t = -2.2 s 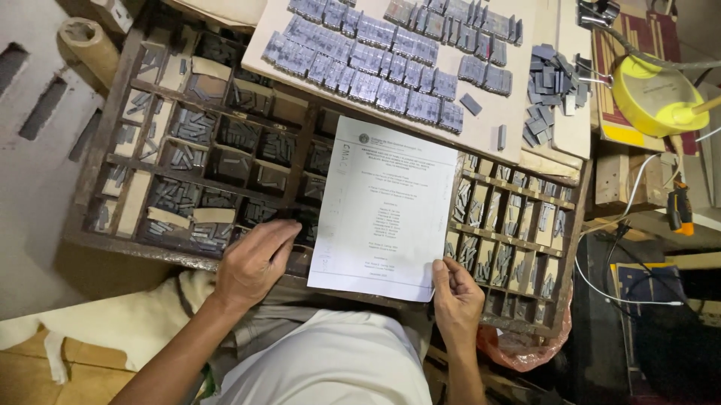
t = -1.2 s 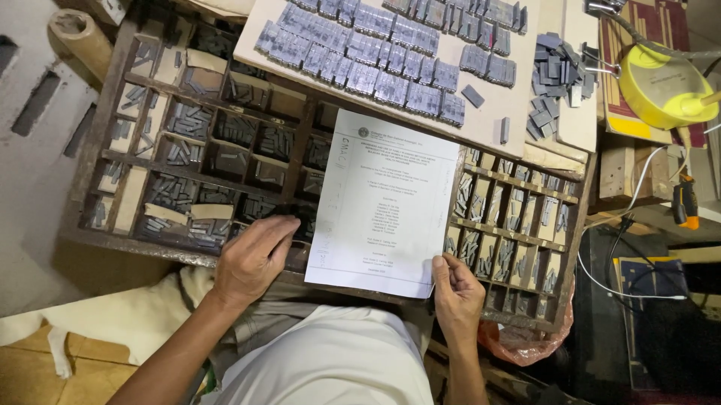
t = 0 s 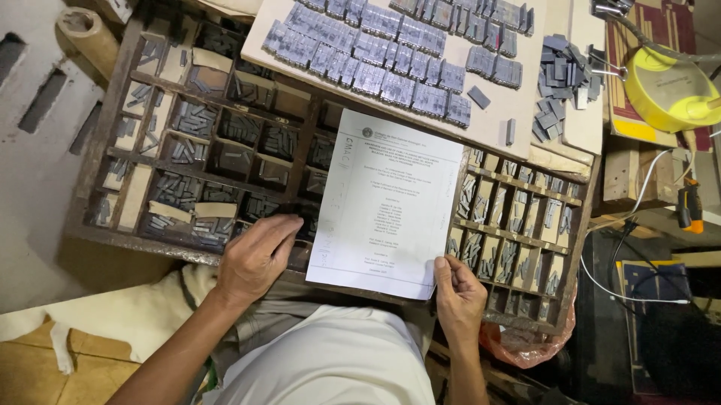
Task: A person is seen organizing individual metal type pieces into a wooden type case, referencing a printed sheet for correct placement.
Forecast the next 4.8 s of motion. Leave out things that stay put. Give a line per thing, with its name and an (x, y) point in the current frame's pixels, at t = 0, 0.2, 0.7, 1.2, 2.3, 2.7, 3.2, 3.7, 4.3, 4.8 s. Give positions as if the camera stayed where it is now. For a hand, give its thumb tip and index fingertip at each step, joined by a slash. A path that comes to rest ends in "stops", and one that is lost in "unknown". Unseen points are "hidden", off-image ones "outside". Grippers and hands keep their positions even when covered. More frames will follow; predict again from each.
printed paper sheet: (385, 205) (385, 204) (386, 204) (385, 204) (385, 203) (385, 204) (382, 204) (369, 190) stops
small stack of metal type: hidden hidden hidden hidden hidden hidden (317, 234) (329, 242) (331, 242) (288, 217)
left hand: (292, 229)/(299, 221) (292, 229)/(299, 221) (291, 230)/(299, 221) (292, 230)/(299, 221) (291, 229)/(299, 220) (292, 230)/(299, 220) (320, 244)/(315, 218) (334, 253)/(326, 223) (337, 254)/(329, 224) (293, 227)/(289, 210)
right hand: (441, 263)/(439, 254) (441, 263)/(440, 253) (441, 264)/(439, 254) (440, 263)/(440, 254) (440, 263)/(439, 253) (440, 262)/(439, 253) (433, 253)/(430, 252) (443, 247)/(443, 237) stops

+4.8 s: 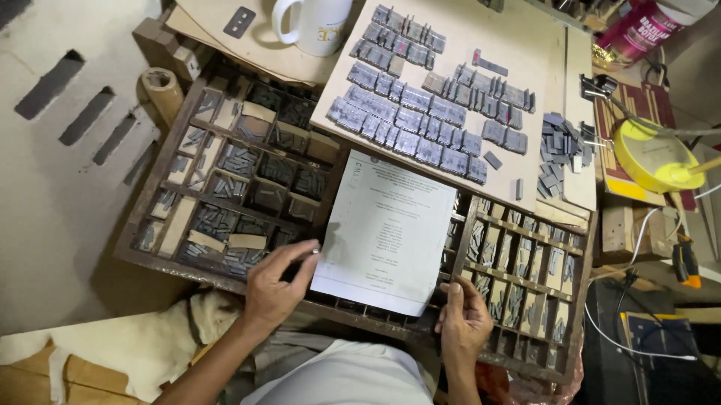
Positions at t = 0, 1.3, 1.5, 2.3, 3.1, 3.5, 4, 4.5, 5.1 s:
printed paper sheet: (385, 233) (455, 255) (472, 265) stops
small stack of metal type: (314, 251) (357, 281) (376, 303) hidden hidden hidden hidden (405, 300) (433, 322)
metal type piece: hidden hidden hidden hidden hidden hidden (405, 306) (441, 309) (433, 315)
left hand: (317, 261)/(315, 244) (356, 292)/(362, 268) (367, 313)/(379, 275) (353, 296)/(366, 284) (361, 297)/(369, 285) (357, 296)/(366, 287) (359, 300)/(366, 290) (402, 310)/(409, 291) (432, 326)/(440, 310)
right hand: (455, 289)/(453, 279) (491, 302)/(505, 292) (396, 320)/(395, 301) (395, 265)/(391, 257) (395, 245)/(388, 234) (392, 246)/(380, 245) (412, 311)/(405, 303) (452, 316)/(446, 307) (443, 313)/(434, 314)

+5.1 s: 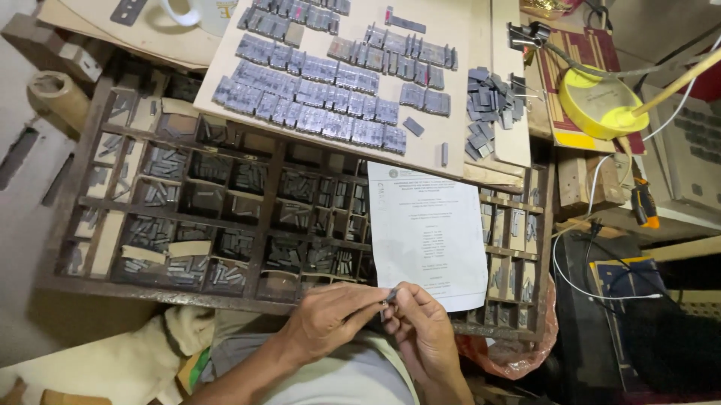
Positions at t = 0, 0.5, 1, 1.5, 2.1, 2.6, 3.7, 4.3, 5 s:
printed paper sheet: (428, 236) (428, 236) (428, 236) (428, 236) (428, 236) (425, 236) (350, 230) (346, 225) (346, 225)
small stack of metal type: (382, 304) (368, 292) hidden hidden hidden (362, 303) hidden hidden hidden
metal type piece: hidden hidden hidden hidden hidden hidden hidden (459, 218) (436, 270)
left hand: (383, 308)/(387, 291) (375, 301)/(376, 279) (362, 306)/(372, 293) (349, 303)/(369, 284) (358, 322)/(378, 298) (363, 312)/(366, 283) (352, 304)/(358, 297) (349, 246)/(355, 232) (423, 284)/(431, 262)
right hand: (402, 292)/(393, 293) (406, 294)/(403, 285) (406, 298)/(406, 289) (383, 311)/(384, 287) (370, 314)/(376, 287) (446, 275)/(494, 256) (391, 267)/(392, 274) (450, 222)/(454, 211) (449, 274)/(440, 270)

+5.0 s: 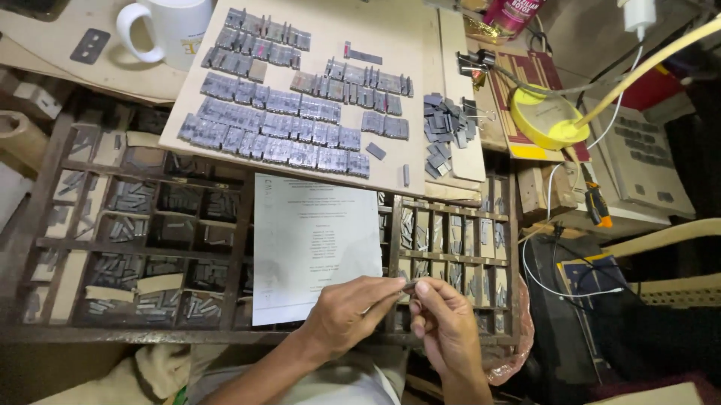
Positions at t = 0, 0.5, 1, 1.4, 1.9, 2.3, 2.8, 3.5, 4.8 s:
small stack of metal type: hidden (387, 291) (381, 290) (384, 299) (373, 298) (371, 301) hidden hidden (377, 315)
metal type piece: (409, 287) (400, 294) (394, 293) (392, 302) (389, 303) (390, 308) hidden hidden hidden
metal type piece: hidden hidden hidden hidden hidden hidden hidden (438, 290) (416, 316)
left hand: (396, 302)/(402, 281) (390, 298)/(396, 281) (386, 298)/(389, 280) (385, 309)/(390, 290) (382, 306)/(384, 291) (376, 312)/(378, 295) (369, 327)/(381, 311) (362, 314)/(366, 303) (377, 327)/(383, 301)
right hand: (422, 290)/(413, 286) (409, 298)/(400, 292) (405, 298)/(398, 292) (401, 304)/(398, 308) (402, 318)/(399, 299) (402, 316)/(395, 308) (385, 315)/(377, 311) (441, 300)/(438, 286) (421, 321)/(420, 309)

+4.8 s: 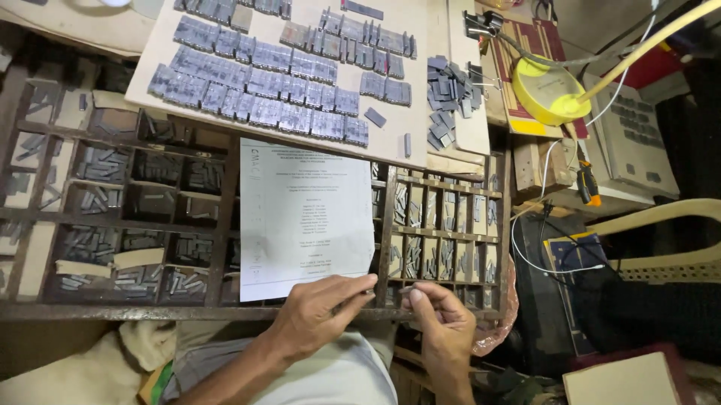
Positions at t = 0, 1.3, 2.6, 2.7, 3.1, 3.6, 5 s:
small stack of metal type: (368, 290) (347, 302) (352, 299) (352, 299) (347, 303) hidden hidden
left hand: (368, 302)/(375, 277) (353, 309)/(363, 290) (352, 305)/(353, 280) (354, 307)/(352, 280) (356, 307)/(359, 293) (352, 312)/(360, 303) (351, 305)/(333, 306)
right hand: (412, 296)/(411, 285) (406, 246)/(406, 234) (371, 299)/(357, 299) (375, 301)/(358, 298) (379, 301)/(363, 297) (389, 287)/(381, 290) (501, 192)/(496, 182)

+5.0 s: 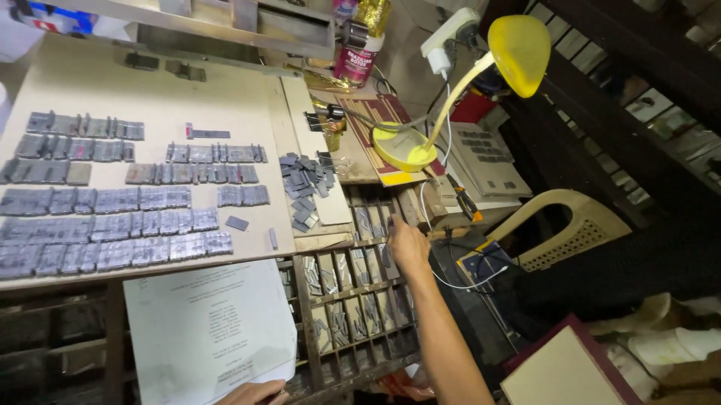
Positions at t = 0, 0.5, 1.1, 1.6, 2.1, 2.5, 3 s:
small stack of metal type: hidden hidden (290, 369) (298, 376) (293, 380) stops
metal type piece: hidden hidden (330, 349) (313, 363) (299, 378) stops
right hand: (401, 236)/(395, 227) (391, 238)/(390, 239) (341, 350)/(334, 341) (322, 367)/(313, 364) (320, 381)/(304, 372) (318, 387)/(303, 380) (318, 387)/(303, 384)

